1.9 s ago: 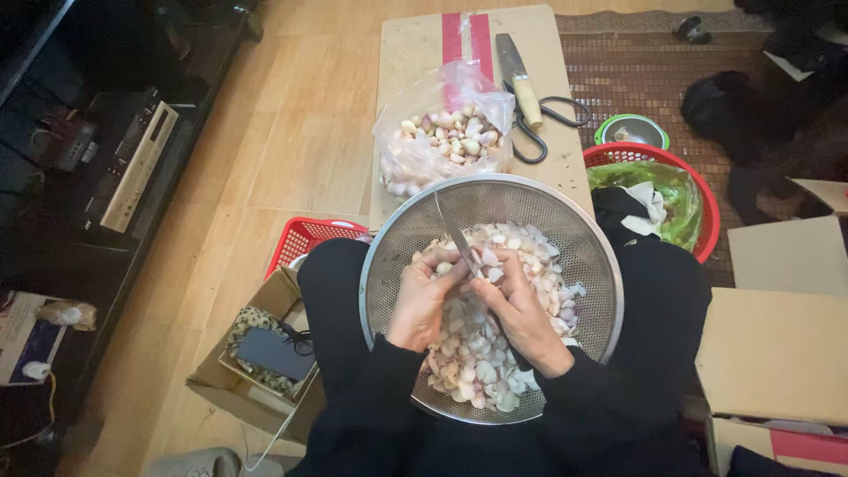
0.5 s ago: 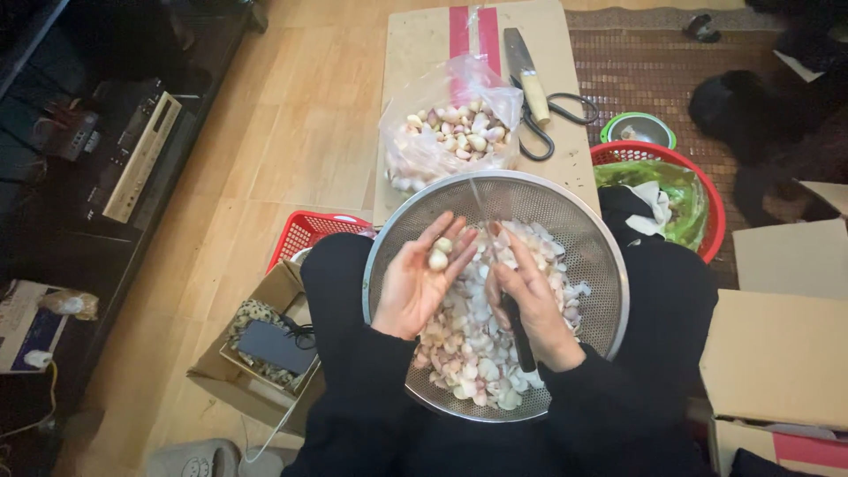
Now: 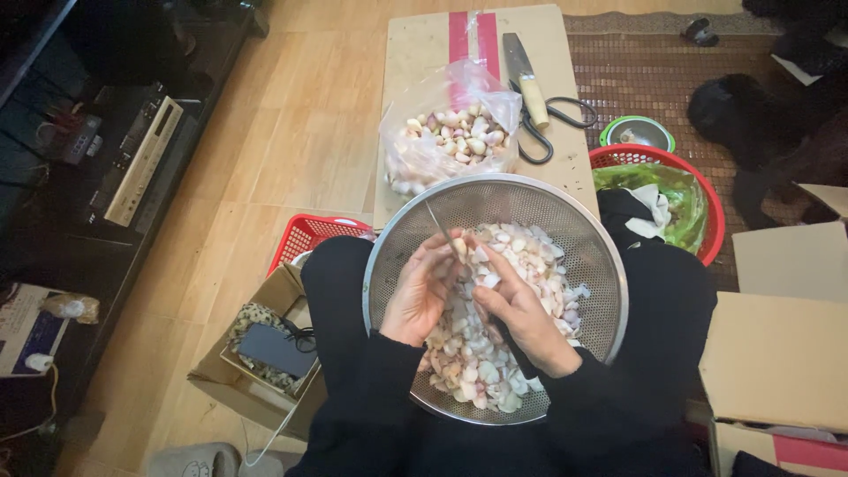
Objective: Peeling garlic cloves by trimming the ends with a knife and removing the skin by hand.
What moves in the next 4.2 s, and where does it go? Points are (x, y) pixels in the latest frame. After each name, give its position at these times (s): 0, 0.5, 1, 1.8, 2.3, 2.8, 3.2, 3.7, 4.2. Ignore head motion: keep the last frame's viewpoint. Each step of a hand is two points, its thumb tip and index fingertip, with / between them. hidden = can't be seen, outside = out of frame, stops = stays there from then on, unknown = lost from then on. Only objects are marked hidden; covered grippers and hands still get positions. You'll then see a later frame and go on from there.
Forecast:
black-handled knife: (473, 284) (478, 279) (491, 284) (484, 282) (495, 279) (479, 276) (478, 277) (480, 276) (473, 275)
cream garlic clove: (458, 248) (462, 239) (474, 260) (465, 248) (479, 262) (467, 245) (465, 246) (474, 259) (464, 243)
round white garlic clove: (433, 263) (429, 265) (440, 274) (435, 265) (447, 275) (433, 263) (433, 264) (438, 269) (431, 264)
left hand: (447, 252)/(449, 234) (457, 247)/(450, 234) (482, 269)/(470, 250) (471, 251)/(462, 236) (492, 269)/(480, 253) (472, 253)/(458, 244) (467, 252)/(456, 245) (476, 262)/(466, 255) (468, 251)/(457, 245)
right hand: (477, 288)/(474, 238) (479, 286)/(476, 239) (488, 272)/(482, 235) (484, 278)/(479, 237) (495, 269)/(486, 237) (482, 282)/(477, 239) (481, 282)/(476, 239) (484, 280)/(479, 249) (476, 282)/(473, 238)

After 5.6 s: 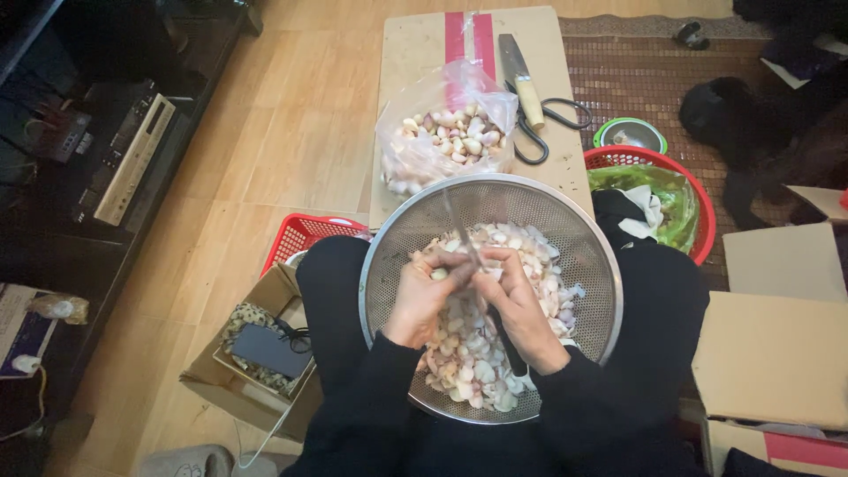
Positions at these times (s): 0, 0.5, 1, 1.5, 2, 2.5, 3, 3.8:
black-handled knife: (480, 272) (476, 273) (495, 272) (498, 272) (475, 275) stops
round white garlic clove: (439, 273) (434, 267) (440, 251) (448, 234) (460, 238) (458, 247) (463, 252) (456, 237)
left hand: (478, 266)/(470, 258) (468, 258)/(462, 250) (433, 225)/(443, 221) (443, 235)/(440, 221) (464, 253)/(448, 226) (464, 259)/(451, 236) (472, 263)/(458, 243) (459, 248)/(446, 229)
right hand: (478, 276)/(476, 252) (476, 275)/(476, 244) (498, 259)/(493, 219) (502, 263)/(492, 224) (481, 280)/(476, 236) (475, 277)/(474, 234) (480, 271)/(474, 235) (480, 278)/(471, 239)

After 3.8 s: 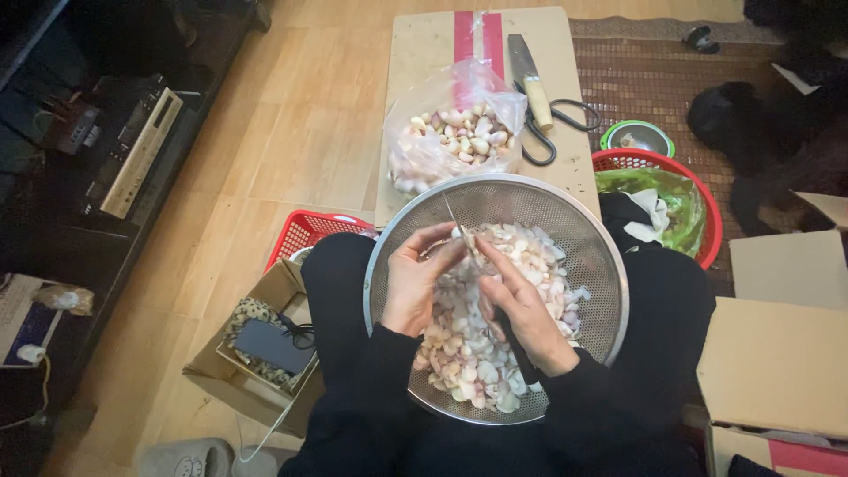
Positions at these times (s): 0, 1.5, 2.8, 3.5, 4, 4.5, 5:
round white garlic clove: (462, 235) (486, 258) (474, 242) (471, 241) (476, 249) (469, 238) (471, 241)
left hand: (466, 246)/(453, 226) (491, 270)/(482, 252) (473, 252)/(464, 235) (470, 251)/(461, 240) (477, 256)/(471, 245) (471, 248)/(461, 236) (472, 248)/(466, 240)
right hand: (487, 276)/(477, 237) (498, 263)/(489, 238) (491, 269)/(482, 235) stops

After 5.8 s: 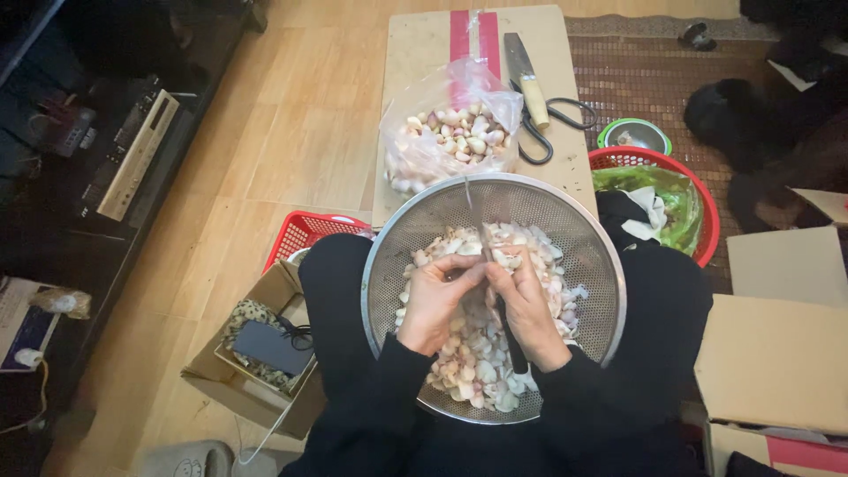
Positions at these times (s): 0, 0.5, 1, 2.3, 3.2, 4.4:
black-handled knife: (492, 272) (510, 268) (518, 259) (484, 282) (487, 280) (492, 282)
left hand: (490, 269)/(483, 259) (466, 144)/(472, 127) (499, 126)/(495, 118) (474, 250)/(464, 232) (481, 257)/(470, 240) (483, 267)/(474, 254)
right hand: (498, 267)/(497, 259) (515, 258)/(528, 211) (523, 250)/(533, 205) (479, 288)/(482, 238) (487, 280)/(486, 240) (493, 274)/(485, 246)

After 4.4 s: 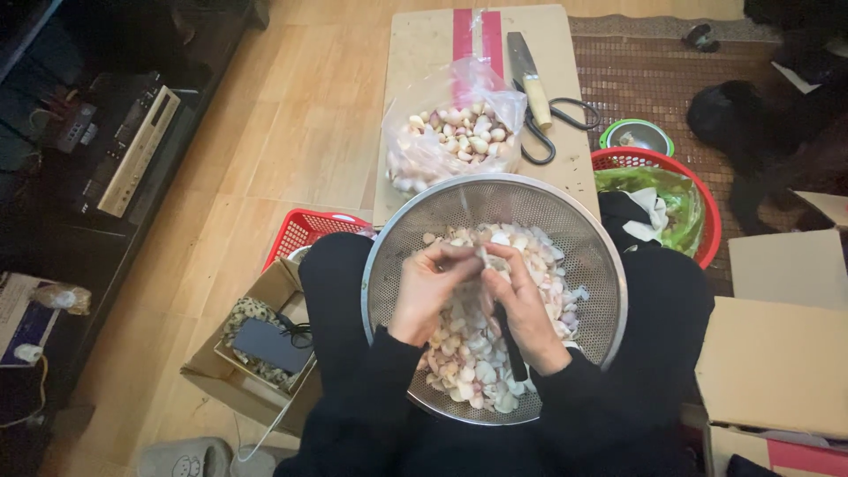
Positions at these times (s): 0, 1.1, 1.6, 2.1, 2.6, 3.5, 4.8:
black-handled knife: (489, 278) (481, 278) (490, 276) (479, 275) (494, 270) (510, 265) (525, 250)
left hand: (481, 263)/(471, 251) (469, 248)/(461, 238) (484, 268)/(476, 260) (469, 252)/(462, 244) (495, 275)/(488, 265) (476, 229)/(465, 213) (475, 98)/(477, 92)
right hand: (490, 270)/(483, 243) (483, 277)/(477, 240) (495, 264)/(484, 250) (481, 275)/(475, 237) (501, 262)/(494, 250) (517, 251)/(505, 227) (531, 236)/(519, 207)

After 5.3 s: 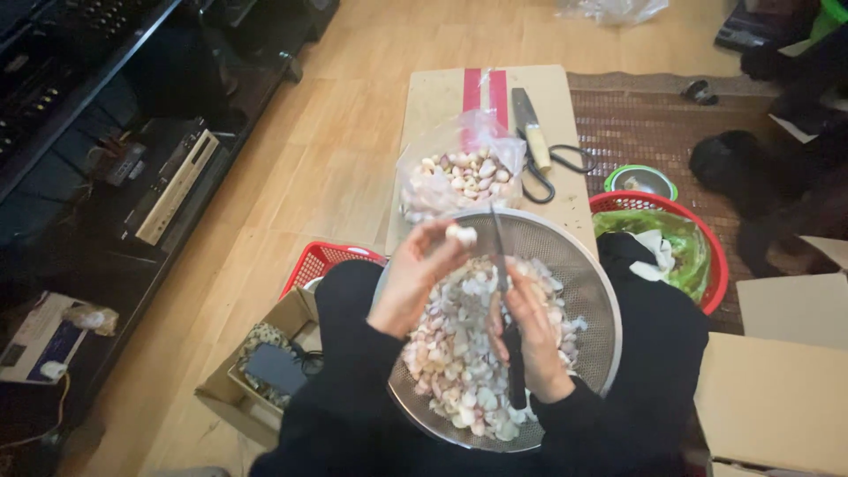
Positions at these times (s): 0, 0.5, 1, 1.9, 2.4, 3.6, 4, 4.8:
black-handled knife: (505, 299) (496, 311) (481, 309) stops
large white garlic clove: (461, 236) (468, 258) (460, 264) (455, 255) (463, 268) (462, 264) (455, 262) (467, 277)
left hand: (458, 239)/(452, 222) (469, 268)/(463, 243) (466, 270)/(459, 252) (463, 261)/(454, 246) (470, 274)/(463, 261) (463, 271)/(458, 257) (456, 270)/(449, 258) (468, 286)/(462, 272)
right hand: (515, 288)/(498, 258) (500, 299)/(490, 266) (479, 312)/(481, 271) (479, 311)/(476, 275) (480, 304)/(478, 268) (481, 310)/(476, 275) stops

